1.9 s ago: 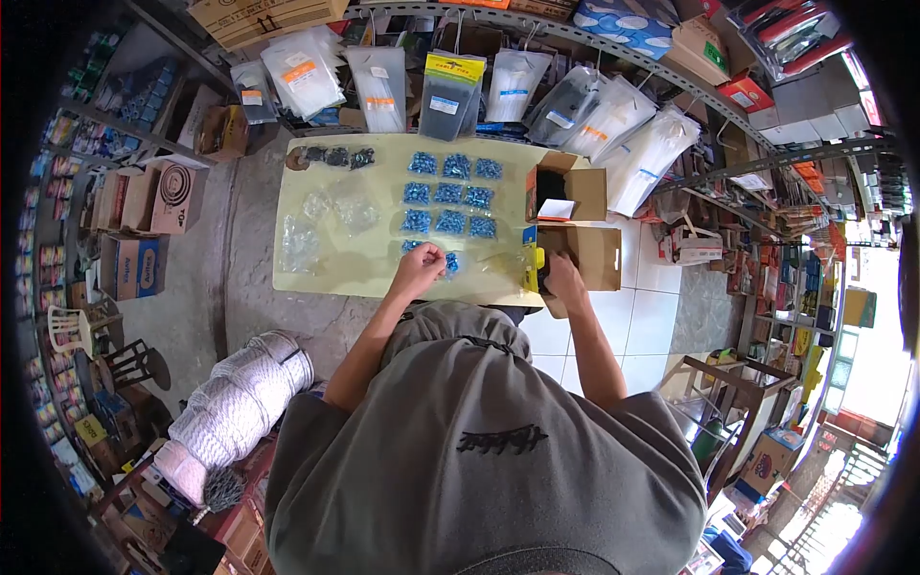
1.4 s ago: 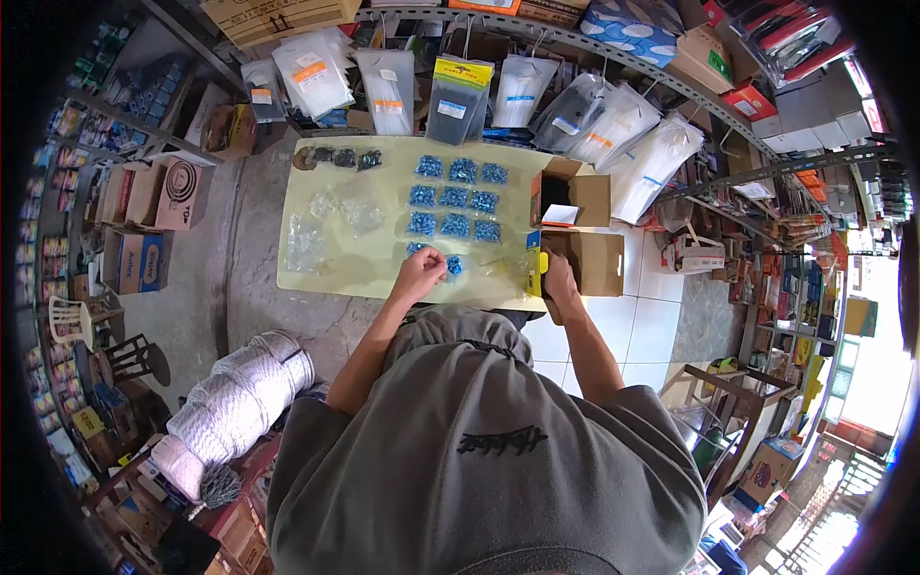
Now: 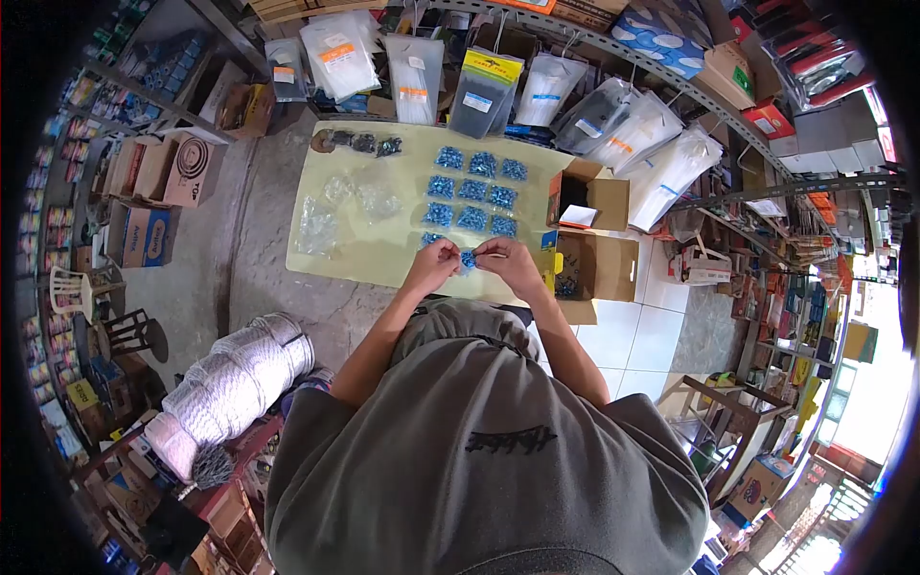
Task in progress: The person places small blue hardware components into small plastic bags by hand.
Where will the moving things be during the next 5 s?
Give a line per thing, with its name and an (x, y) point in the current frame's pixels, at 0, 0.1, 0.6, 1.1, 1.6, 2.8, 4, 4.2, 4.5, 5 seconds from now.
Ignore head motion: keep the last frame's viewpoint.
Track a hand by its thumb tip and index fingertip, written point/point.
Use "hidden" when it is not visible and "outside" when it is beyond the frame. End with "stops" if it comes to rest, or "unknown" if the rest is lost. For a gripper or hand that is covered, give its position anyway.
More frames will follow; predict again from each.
handful of small dark metal screws: hidden hidden hidden hidden hidden (571, 255) (493, 249) (480, 249) stops
right hand: (479, 260)/(478, 253) (479, 260)/(477, 254) (482, 256)/(480, 249) (480, 251)/(480, 243) (579, 248)/(578, 235) (568, 253)/(566, 246) (505, 238)/(494, 242) (489, 236)/(478, 240) (479, 243)/(470, 247) (486, 241)/(476, 243)

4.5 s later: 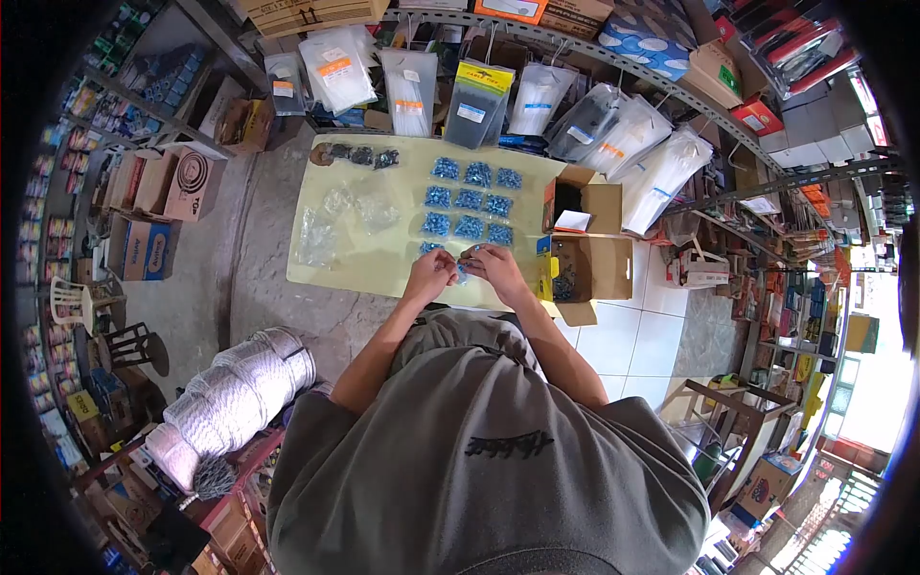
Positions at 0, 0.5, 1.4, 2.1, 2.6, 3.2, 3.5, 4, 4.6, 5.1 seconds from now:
right hand: (475, 249)/(467, 253) (482, 247)/(473, 250) (475, 253)/(467, 258) (474, 266)/(476, 269) (474, 268)/(471, 269) (473, 257)/(466, 259) (471, 258)/(464, 258) (470, 266)/(463, 267) (475, 266)/(474, 260) (475, 258)/(474, 261)

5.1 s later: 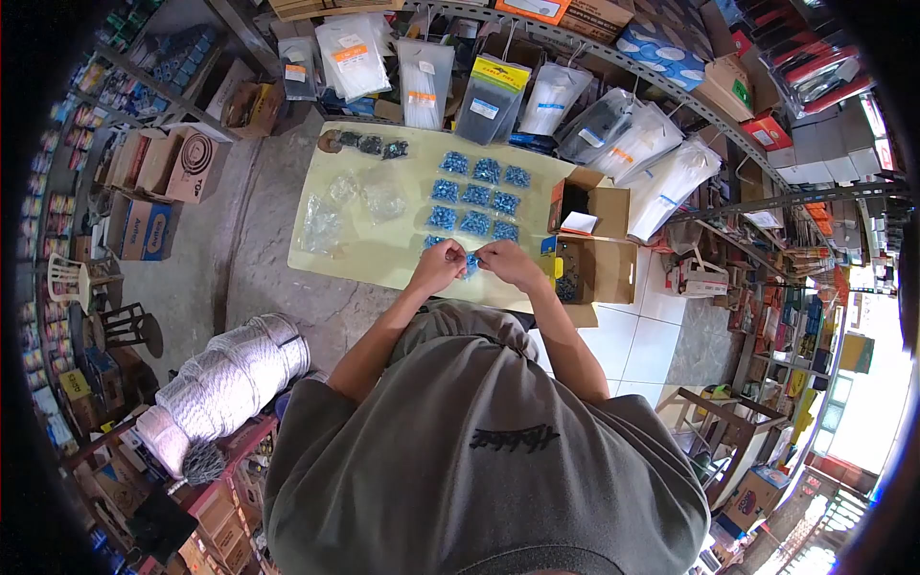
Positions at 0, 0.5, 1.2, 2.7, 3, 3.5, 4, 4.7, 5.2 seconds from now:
left hand: (464, 261)/(463, 258) (464, 262)/(463, 258) (464, 261)/(461, 260) (459, 263)/(458, 261) (457, 263)/(456, 261) (454, 261)/(452, 257) (447, 256)/(466, 237) (472, 270)/(476, 259) (482, 260)/(483, 256)
right hand: (481, 254)/(479, 257) (479, 258)/(478, 260) (575, 271)/(572, 259) (488, 257)/(489, 249) (480, 262)/(480, 253) (477, 261)/(476, 243) (470, 275)/(469, 253) (489, 281)/(492, 272) (490, 273)/(495, 262)

